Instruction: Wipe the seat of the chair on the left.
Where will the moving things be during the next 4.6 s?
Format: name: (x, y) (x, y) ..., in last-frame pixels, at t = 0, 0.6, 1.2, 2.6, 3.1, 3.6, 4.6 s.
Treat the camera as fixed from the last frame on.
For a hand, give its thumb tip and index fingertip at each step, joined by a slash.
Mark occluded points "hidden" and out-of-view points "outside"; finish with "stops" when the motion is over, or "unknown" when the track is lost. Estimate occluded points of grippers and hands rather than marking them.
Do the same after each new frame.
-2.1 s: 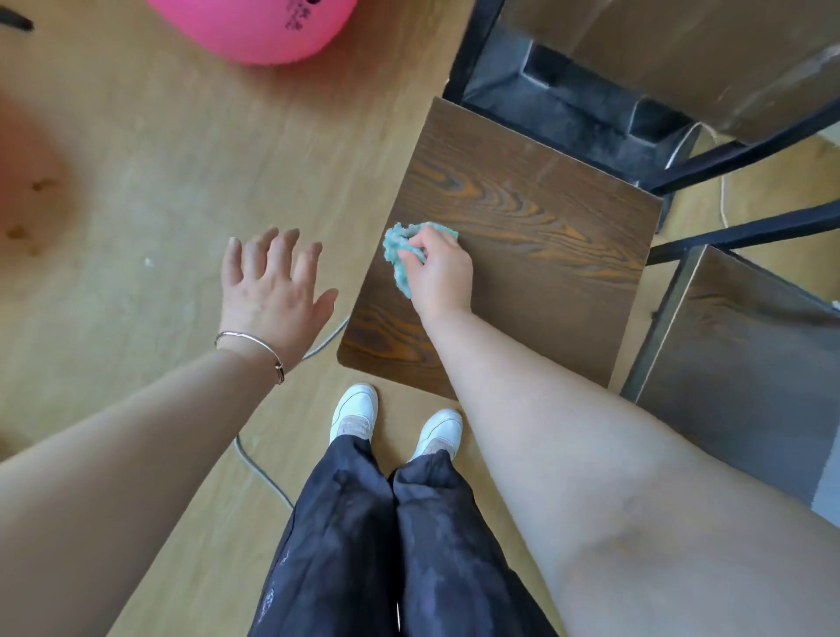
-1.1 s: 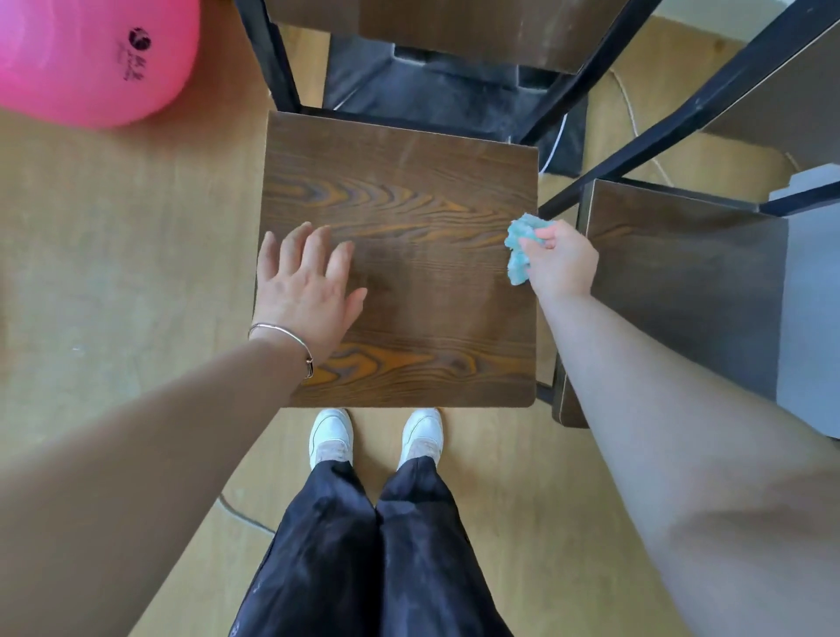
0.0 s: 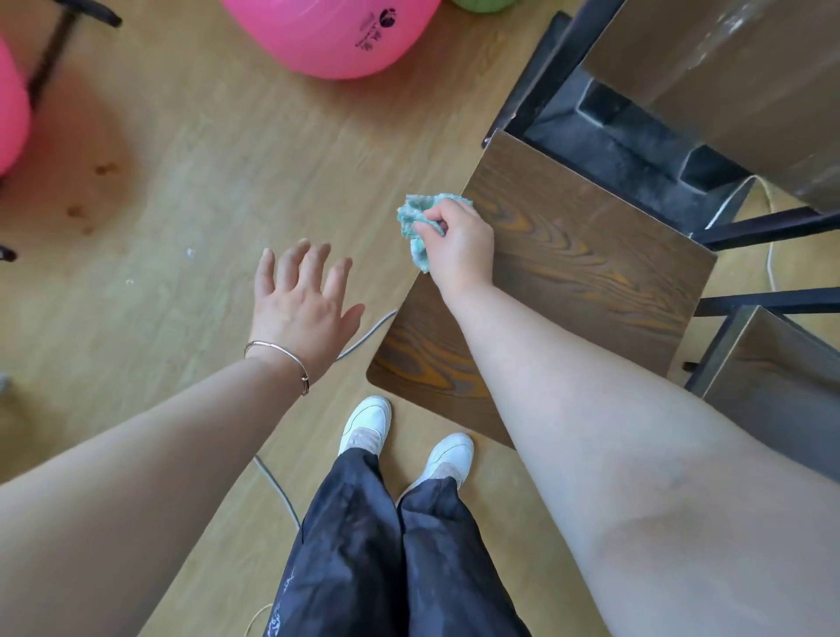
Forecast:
light blue cleaning cloth: (423, 222) (703, 302) (595, 226) (687, 322) (572, 248) (461, 214) (693, 260)
left hand: (356, 307)/(336, 262) (536, 292)/(534, 248) (454, 269)/(442, 224) (521, 320)/(520, 273) (454, 261)/(450, 214) (402, 242)/(401, 192) (504, 241)/(505, 198)
right hand: (422, 229)/(430, 232) (708, 303)/(712, 304) (600, 227)/(596, 231) (703, 323)/(698, 323) (579, 252)/(574, 256) (456, 223)/(460, 228) (702, 262)/(702, 261)

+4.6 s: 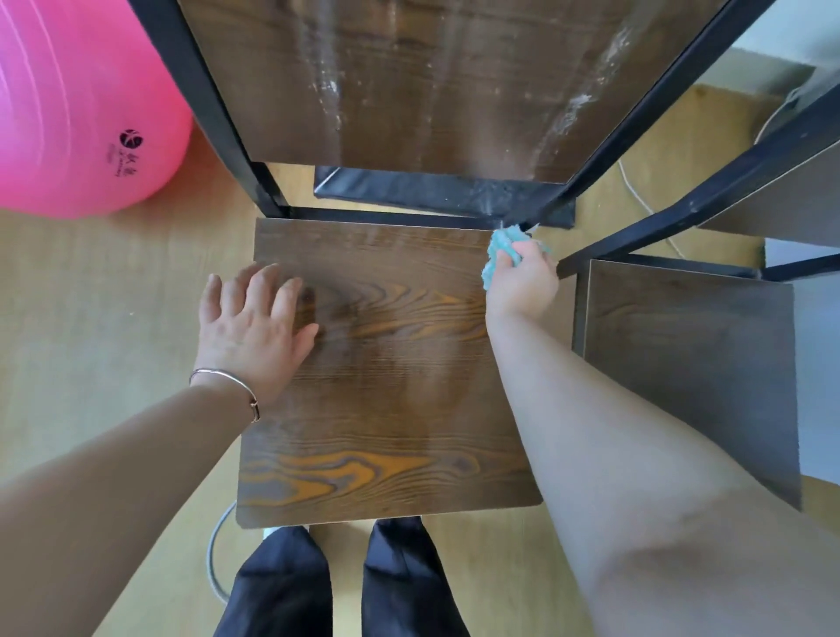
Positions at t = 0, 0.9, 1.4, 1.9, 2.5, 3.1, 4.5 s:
light blue cleaning cloth: (505, 250) (247, 290) (487, 307) (455, 332) (272, 402) (529, 384) (263, 440)
left hand: (307, 328)/(287, 286) (206, 385)/(173, 342) (274, 391)/(249, 347) (265, 396)/(241, 352) (186, 459)/(157, 414) (313, 434)/(298, 385) (168, 509)/(148, 454)
right hand: (512, 249)/(515, 245) (251, 300)/(256, 296) (491, 308)/(497, 304) (453, 339)/(456, 337) (277, 415)/(282, 414) (535, 385)/(537, 383) (270, 461)/(268, 456)

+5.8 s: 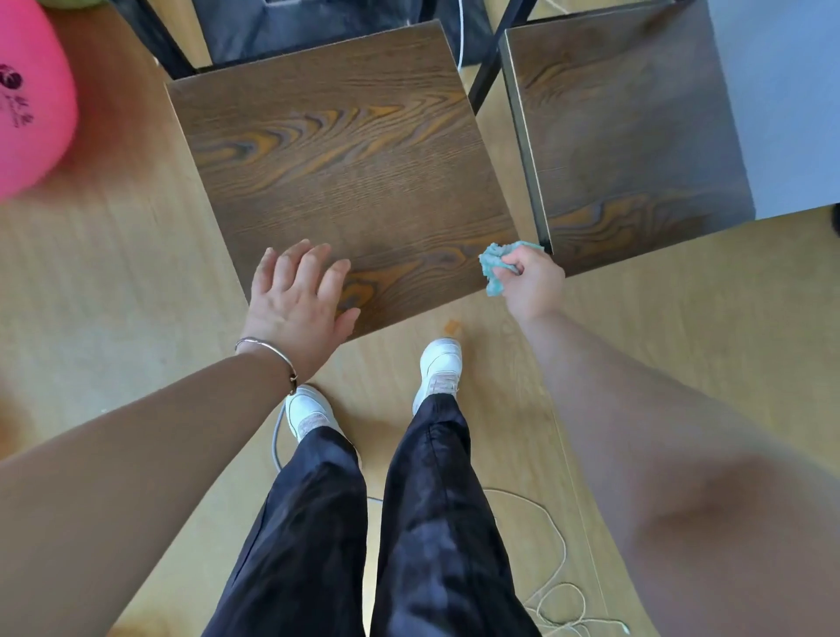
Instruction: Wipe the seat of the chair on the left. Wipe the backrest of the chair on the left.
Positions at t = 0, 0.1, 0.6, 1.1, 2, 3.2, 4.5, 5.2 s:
light blue cleaning cloth: (500, 263) (483, 269) (321, 318) (208, 256) outside outside outside outside
left hand: (347, 313)/(334, 265) (338, 315)/(324, 266) (195, 348)/(160, 304) (65, 329)/outside outside (57, 106)/outside (155, 4)/outside outside
right hand: (501, 268)/(503, 268) (485, 274)/(487, 277) (324, 328)/(327, 326) (213, 265)/(207, 255) outside outside outside outside

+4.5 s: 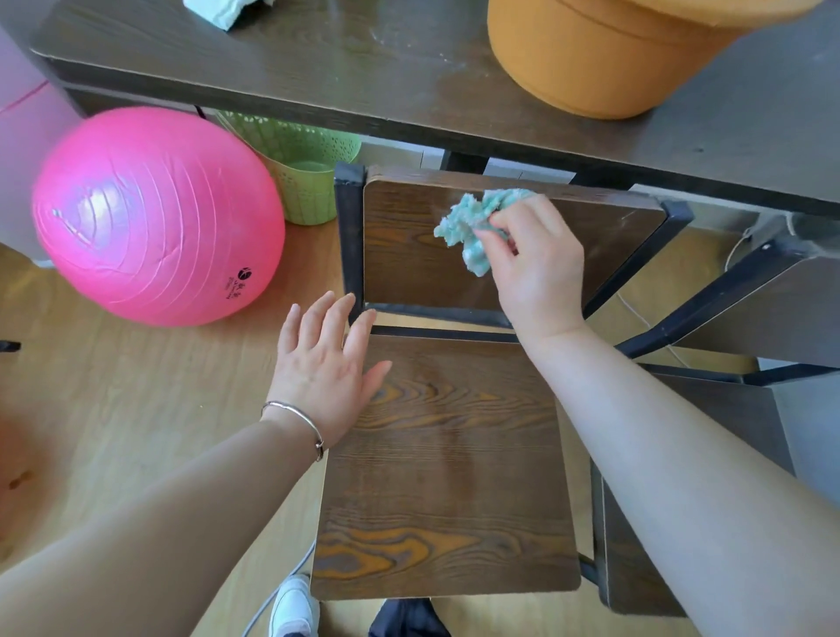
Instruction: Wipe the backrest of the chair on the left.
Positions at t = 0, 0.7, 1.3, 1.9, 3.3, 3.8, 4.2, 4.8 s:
light blue cleaning cloth: (474, 223) (539, 203) (527, 298) (553, 304) (546, 336) (564, 326) (578, 260) (428, 306)
left hand: (382, 359)/(358, 316) (443, 324)/(422, 274) (458, 347)/(440, 299) (486, 341)/(465, 297) (479, 381)/(462, 339) (461, 395)/(445, 349) (456, 383)/(433, 335) (415, 401)/(397, 357)
right hand: (485, 225)/(496, 226) (553, 203)/(560, 207) (531, 315)/(534, 304) (559, 328)/(564, 317) (551, 340)/(554, 344) (570, 327)/(574, 330) (588, 256)/(598, 262) (429, 312)/(436, 321)

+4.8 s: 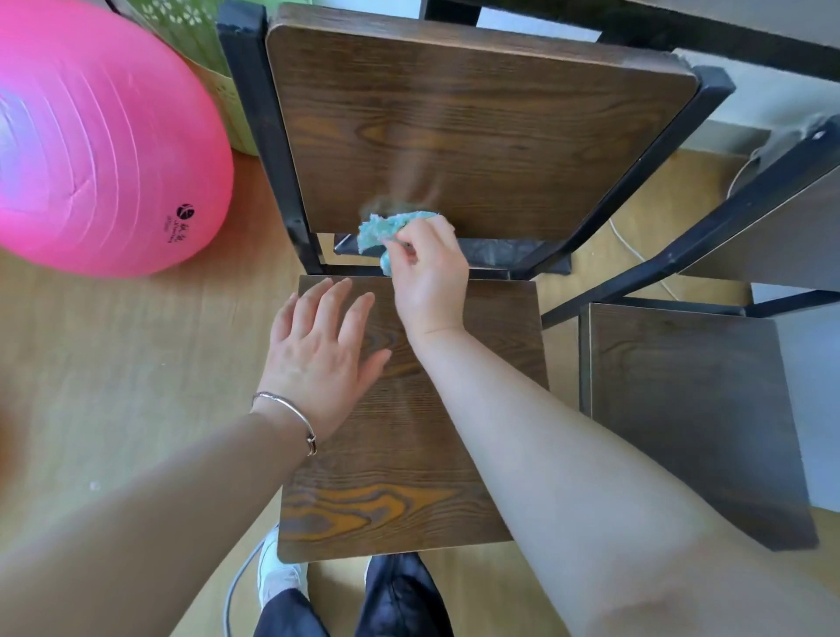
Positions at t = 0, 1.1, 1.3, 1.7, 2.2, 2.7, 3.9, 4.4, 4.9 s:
light blue cleaning cloth: (390, 232) (434, 118) (380, 159) (376, 247) (518, 142) (532, 236) (490, 239) (491, 300) (464, 341)
left hand: (378, 348)/(355, 297) (344, 321)/(316, 272) (313, 313)/(286, 268) (289, 332)/(263, 285) (344, 349)/(320, 292) (407, 347)/(386, 298) (428, 326)/(406, 276) (406, 345)/(383, 297) (388, 364)/(363, 316)
right hand: (392, 240)/(401, 251) (450, 112)/(464, 119) (392, 162)/(400, 169) (385, 256)/(382, 261) (534, 132)/(550, 141) (546, 224)/(554, 242) (500, 231)/(512, 251) (501, 290)/(506, 298) (473, 346)/(498, 321)

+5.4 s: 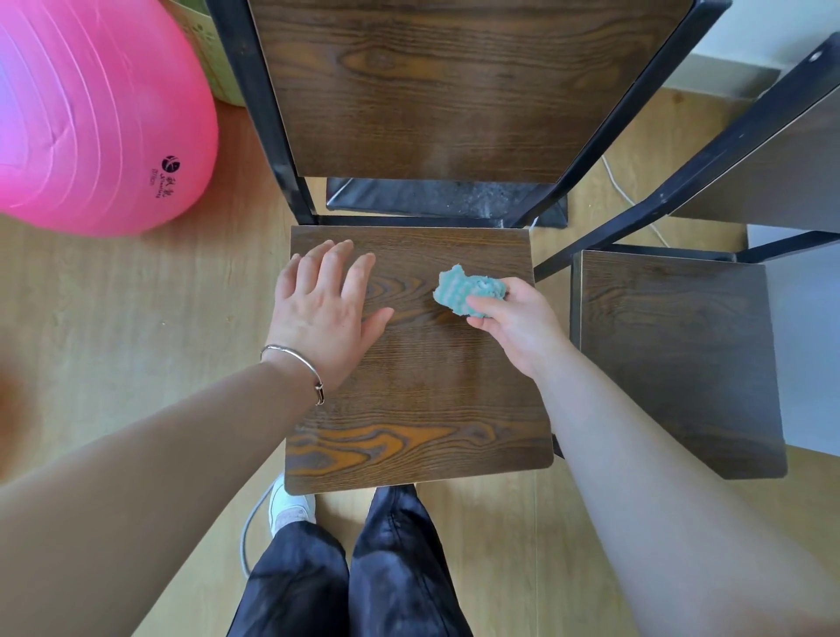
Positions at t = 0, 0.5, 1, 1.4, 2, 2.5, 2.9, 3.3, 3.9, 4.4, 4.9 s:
light blue cleaning cloth: (467, 292) (458, 307) (544, 268) (775, 78) outside outside outside outside outside outside outside
left hand: (382, 307)/(358, 259) (380, 313)/(355, 259) (416, 254)/(382, 163) (464, 159)/(414, 48) (536, 24)/outside outside outside (33, 2)/outside (259, 33)/outside (480, 30)/outside outside
right hand: (466, 299)/(479, 282) (454, 315)/(468, 302) (538, 279)/(541, 220) (760, 77)/(805, 32) outside outside outside outside outside outside outside

